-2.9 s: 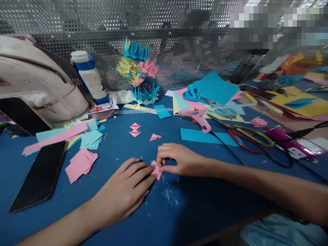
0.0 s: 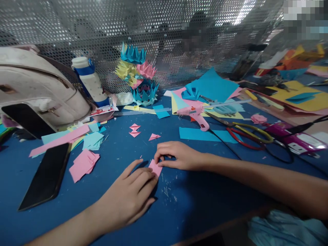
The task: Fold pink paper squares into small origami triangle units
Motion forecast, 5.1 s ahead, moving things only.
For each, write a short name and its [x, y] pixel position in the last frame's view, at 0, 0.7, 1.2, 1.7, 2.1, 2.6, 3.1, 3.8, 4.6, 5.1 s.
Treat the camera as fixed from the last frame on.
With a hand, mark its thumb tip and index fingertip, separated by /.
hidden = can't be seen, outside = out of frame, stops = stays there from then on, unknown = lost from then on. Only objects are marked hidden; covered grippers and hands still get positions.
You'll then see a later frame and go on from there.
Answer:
left hand: [154, 194]/[160, 180] [142, 182]/[159, 173] [140, 183]/[158, 171] [143, 183]/[156, 175] [142, 183]/[157, 175] [144, 185]/[157, 177] [144, 182]/[157, 172] [145, 185]/[157, 171] stops
right hand: [157, 164]/[156, 164] [163, 174]/[167, 174] [162, 166]/[168, 163] [162, 163]/[170, 163] [159, 164]/[160, 159] [158, 160]/[159, 161] [157, 161]/[158, 162] [158, 162]/[159, 163] [159, 162]/[160, 162] [160, 164]/[164, 163]

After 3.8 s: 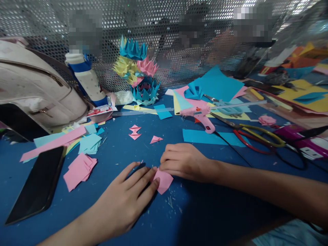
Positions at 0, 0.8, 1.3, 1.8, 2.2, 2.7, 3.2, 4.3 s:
left hand: [147, 196]/[160, 180] [148, 197]/[158, 182] [147, 196]/[159, 180] [144, 194]/[159, 183] [140, 192]/[157, 183] [144, 192]/[160, 180] [142, 195]/[161, 180] [140, 196]/[162, 180]
right hand: [162, 170]/[162, 170] [162, 170]/[163, 169] [164, 172]/[168, 171] [159, 169]/[163, 167] [160, 169]/[161, 170] [160, 175]/[162, 175] [170, 175]/[179, 176] [165, 168]/[165, 170]

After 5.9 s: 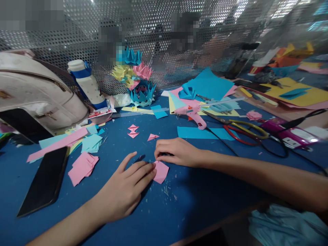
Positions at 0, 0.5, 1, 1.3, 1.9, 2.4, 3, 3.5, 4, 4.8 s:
right hand: [157, 159]/[157, 160] [159, 161]/[158, 161] [163, 162]/[161, 163] [164, 162]/[162, 165] [162, 162]/[162, 165] [160, 163]/[161, 166] [160, 164]/[162, 166] [158, 162]/[158, 162] stops

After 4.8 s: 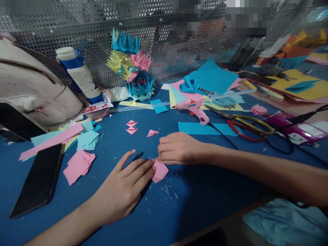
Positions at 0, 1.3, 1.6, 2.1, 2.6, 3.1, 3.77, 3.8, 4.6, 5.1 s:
left hand: [142, 183]/[157, 170] [140, 185]/[159, 171] [149, 190]/[162, 169] [148, 190]/[160, 170] [150, 190]/[161, 169] [147, 173]/[159, 169] [151, 159]/[153, 162] [151, 159]/[153, 162] [154, 160]/[153, 162] [157, 158]/[158, 161]
right hand: [159, 161]/[160, 159] [164, 163]/[172, 162] [163, 163]/[170, 162] [163, 164]/[168, 161] [162, 163]/[160, 161] [164, 162]/[169, 163] [161, 157]/[161, 159] [161, 158]/[161, 160] [161, 160]/[163, 161] [169, 155]/[164, 158]

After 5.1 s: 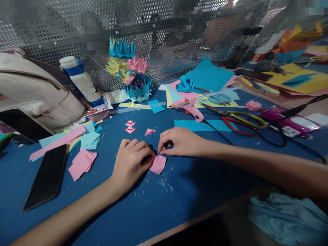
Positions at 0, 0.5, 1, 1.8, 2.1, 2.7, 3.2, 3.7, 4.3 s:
partly folded pink paper square: [158, 164] [158, 164] [160, 163] [160, 162] [159, 162] [161, 161] [161, 156] stops
left hand: [153, 154]/[154, 157] [155, 153]/[156, 157] [156, 163]/[157, 160] [158, 170]/[159, 159] [156, 170]/[157, 158] [154, 175]/[162, 163] [154, 174]/[160, 157] [151, 173]/[161, 156] [154, 175]/[161, 157]
right hand: [164, 151]/[160, 154] [165, 160]/[166, 161] [165, 159]/[167, 160] [160, 155]/[158, 157] [159, 154]/[165, 154] [162, 154]/[164, 154] [160, 147]/[159, 148] [158, 146]/[158, 148] [159, 147]/[161, 150]

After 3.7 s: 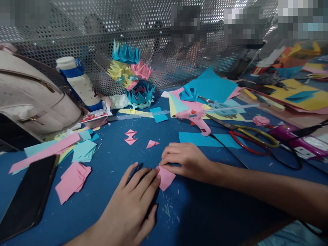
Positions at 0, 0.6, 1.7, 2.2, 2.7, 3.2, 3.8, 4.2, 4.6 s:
partly folded pink paper square: [165, 178] [165, 178] [166, 178] [165, 179] [164, 180] [165, 179] [166, 181] [164, 178] [166, 193]
left hand: [154, 200]/[166, 178] [158, 202]/[165, 179] [158, 204]/[164, 181] [157, 204]/[165, 180] [157, 203]/[163, 180] [157, 203]/[166, 180] [152, 204]/[167, 192] [144, 194]/[159, 189] [154, 199]/[165, 189]
right hand: [161, 165]/[162, 166] [163, 166]/[165, 168] [162, 165]/[166, 165] [165, 167]/[164, 167] [162, 168]/[165, 170] [162, 170]/[163, 164] [159, 173]/[164, 166] [160, 169]/[165, 167] [165, 175]/[171, 177]

